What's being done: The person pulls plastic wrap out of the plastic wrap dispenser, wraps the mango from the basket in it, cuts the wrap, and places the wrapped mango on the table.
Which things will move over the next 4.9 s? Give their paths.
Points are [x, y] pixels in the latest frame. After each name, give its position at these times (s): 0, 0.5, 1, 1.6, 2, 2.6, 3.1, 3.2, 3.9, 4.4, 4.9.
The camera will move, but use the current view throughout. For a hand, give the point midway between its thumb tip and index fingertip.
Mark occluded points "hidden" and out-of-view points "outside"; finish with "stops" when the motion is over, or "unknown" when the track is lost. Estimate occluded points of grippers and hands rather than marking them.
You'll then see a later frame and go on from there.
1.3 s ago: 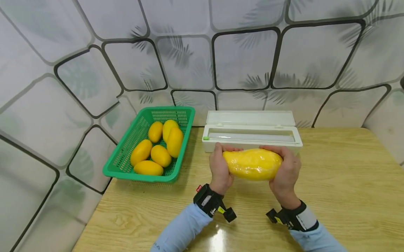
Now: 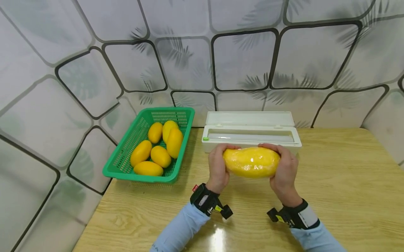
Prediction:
plastic-wrapped yellow mango: [252, 162] [256, 159] [257, 158] [251, 156] [248, 157] [248, 162] [245, 167] stops
left hand: [231, 145] [235, 142] [245, 156] [239, 154] [237, 154] [236, 162] [233, 165] [232, 167] [237, 165] [236, 169] [234, 169]
right hand: [270, 144] [274, 140] [273, 139] [262, 154] [258, 157] [253, 164] [250, 170] stops

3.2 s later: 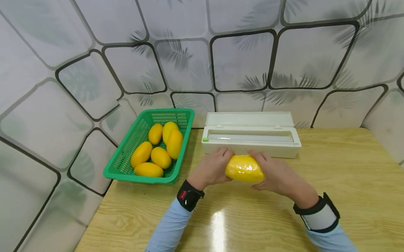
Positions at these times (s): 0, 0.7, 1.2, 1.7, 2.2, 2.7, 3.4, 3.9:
left hand: [232, 167] [237, 165] [236, 169] [234, 169] [235, 162] [233, 162] [237, 165] [238, 173]

